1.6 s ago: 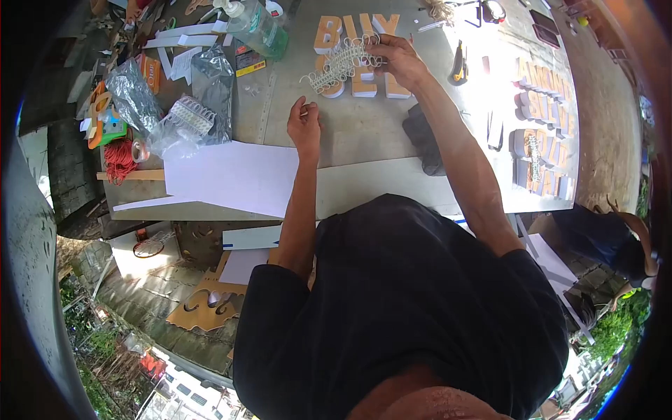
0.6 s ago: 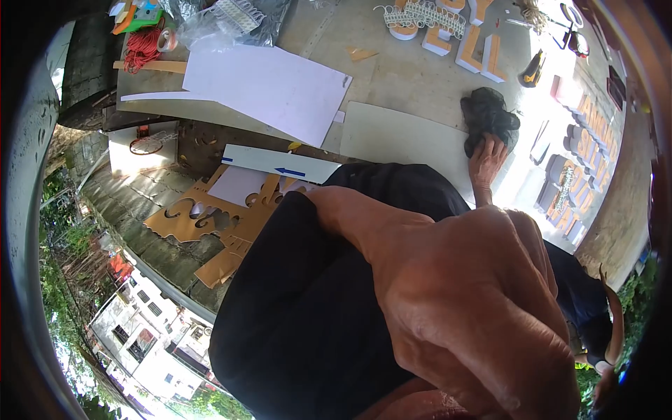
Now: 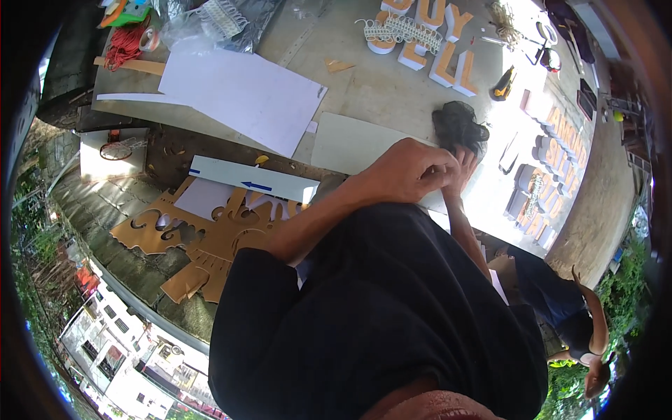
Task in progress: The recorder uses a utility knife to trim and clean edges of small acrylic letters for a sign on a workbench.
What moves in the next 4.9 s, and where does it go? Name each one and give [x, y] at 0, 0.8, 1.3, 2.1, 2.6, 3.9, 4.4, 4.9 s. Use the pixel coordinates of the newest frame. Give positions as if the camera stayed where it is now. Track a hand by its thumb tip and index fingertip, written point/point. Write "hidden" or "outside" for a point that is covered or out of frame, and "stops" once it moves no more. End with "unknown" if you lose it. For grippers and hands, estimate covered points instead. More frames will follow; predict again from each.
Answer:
white LED module strip with looped wires: [416, 34] [416, 34] [416, 34] [416, 34] [416, 34] [415, 38] [393, 121] [404, 136]
left hand: [443, 180]/[456, 171] [428, 311]/[446, 314] [484, 178]/[486, 176] [462, 209]/[462, 200] [382, 147]/[381, 142] [380, 113]/[379, 109] [382, 120]/[385, 117] [384, 130]/[387, 126]
right hand: [450, 156]/[456, 144] [449, 157]/[450, 149] [478, 183]/[479, 175] [513, 115]/[510, 108] [432, 55]/[436, 35] [427, 55]/[425, 24] [430, 128]/[439, 107] [431, 136]/[427, 126]

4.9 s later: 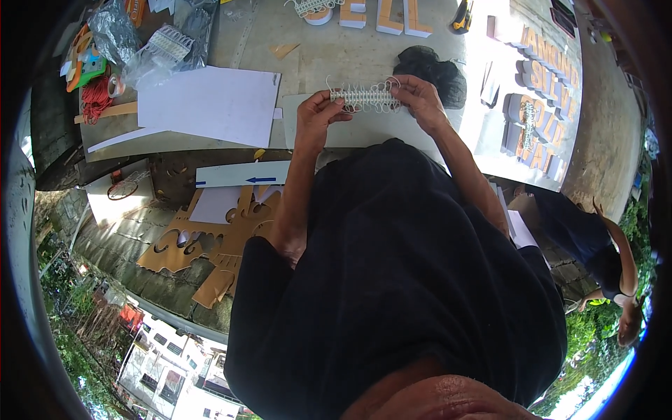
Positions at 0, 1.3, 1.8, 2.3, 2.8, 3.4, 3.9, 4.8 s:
white LED module strip with looped wires: [364, 98] [362, 106] [355, 114] [350, 120] [361, 111] [349, 107] [347, 101] [341, 112]
yellow and black utility knife: [462, 15] [462, 15] [462, 15] [462, 15] [450, 17] [472, 26] [393, 105] [396, 109]
left hand: [340, 99]/[344, 94] [362, 121]/[360, 95] [357, 110]/[357, 100] [361, 112]/[356, 107] [356, 116]/[359, 106] [347, 112]/[342, 102] [354, 108]/[333, 91] [349, 128]/[313, 104]
right hand: [391, 89]/[387, 81] [373, 102]/[377, 91] [372, 104]/[374, 102] [393, 95]/[392, 92] [445, 8]/[457, 21] [466, 24]/[463, 24] [394, 112]/[399, 98] [390, 112]/[397, 104]

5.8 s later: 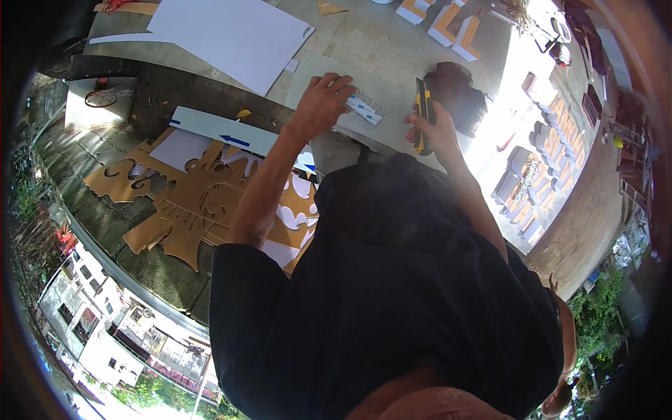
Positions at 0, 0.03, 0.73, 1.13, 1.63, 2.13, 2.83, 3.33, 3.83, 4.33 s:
white LED module strip with looped wires: [362, 107] [365, 102] [371, 102] [385, 101] [389, 97] [376, 99] stops
yellow and black utility knife: [423, 115] [424, 112] [407, 96] [432, 98] [437, 94] [408, 98] [403, 106] [403, 103] [399, 105] [396, 101]
left hand: [344, 111]/[356, 96] [346, 111]/[354, 95] [366, 112]/[363, 88] [366, 111]/[377, 104] [368, 105]/[377, 100] [374, 92]/[374, 84] [381, 104]/[377, 91] stops
right hand: [412, 113]/[414, 106] [412, 111]/[415, 104] [390, 101]/[401, 94] [408, 107]/[416, 88] [411, 105]/[419, 84] [401, 98]/[406, 92] [405, 118]/[411, 111] [407, 120]/[411, 110] [404, 122]/[409, 111] [402, 117]/[407, 106]

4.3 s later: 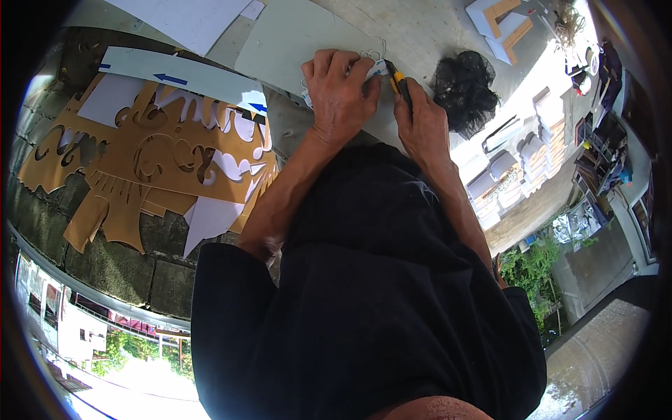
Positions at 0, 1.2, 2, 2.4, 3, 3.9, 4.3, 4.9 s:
yellow and black utility knife: [400, 87] [396, 86] [393, 96] [401, 69] [405, 63] [401, 87] stops
right hand: [397, 99]/[405, 84] [393, 102]/[404, 93] [395, 111]/[400, 101] [384, 78]/[399, 68] [388, 68]/[400, 57] [398, 98]/[405, 94] stops

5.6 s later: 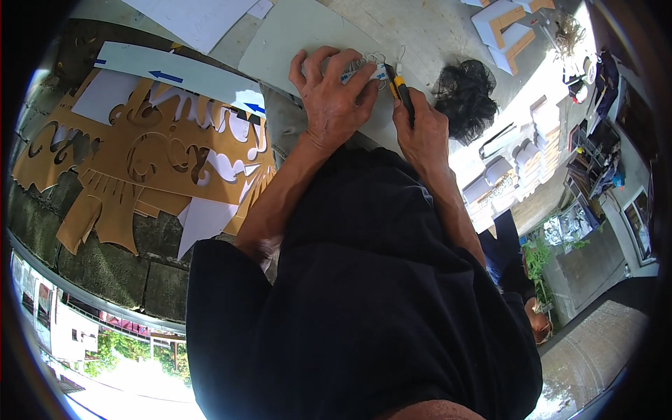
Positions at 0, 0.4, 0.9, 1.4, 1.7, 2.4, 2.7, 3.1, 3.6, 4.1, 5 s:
white LED module strip with looped wires: hidden hidden [364, 70] [364, 71] [364, 71] [364, 69] [364, 70] [368, 77] [370, 76] [371, 76] [376, 86]
yellow and black utility knife: [400, 91] [399, 91] [395, 88] [397, 97] [398, 96] [400, 99] [417, 99] [412, 69] [415, 76] [413, 69] [408, 74]
right hand: [397, 104]/[405, 99] [396, 104]/[404, 99] [393, 102]/[402, 103] [394, 111]/[403, 110] [395, 113]/[403, 112] [398, 112]/[405, 113] [408, 107]/[413, 104] [391, 81]/[404, 60] [392, 84]/[400, 67] [393, 79]/[412, 64] [392, 86]/[397, 62]

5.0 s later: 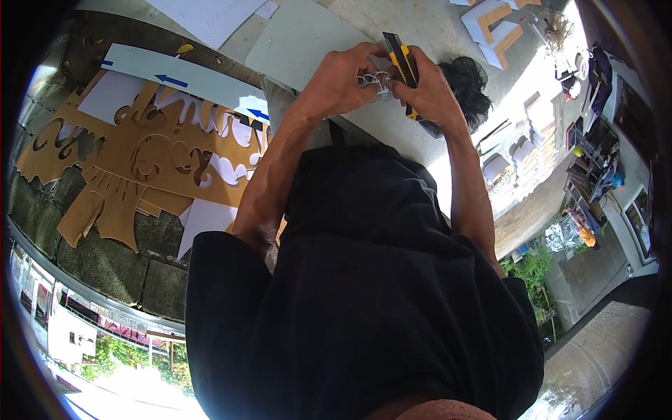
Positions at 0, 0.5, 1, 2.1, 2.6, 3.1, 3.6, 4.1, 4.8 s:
white LED module strip with looped wires: [374, 83] [373, 70] [359, 70] stops
yellow and black utility knife: [404, 71] [409, 46] [401, 87] [390, 87] [393, 86] [391, 89] [400, 89] [392, 90] [388, 89]
left hand: [374, 84]/[380, 51] [372, 77]/[389, 48] [366, 85]/[369, 68] stops
right hand: [389, 83]/[394, 61] [396, 58]/[408, 41] [392, 95]/[398, 96] [385, 97]/[393, 98] [387, 96]/[396, 95] [386, 102]/[393, 99] [394, 103]/[401, 97] [388, 104]/[397, 98] [384, 104]/[395, 100]

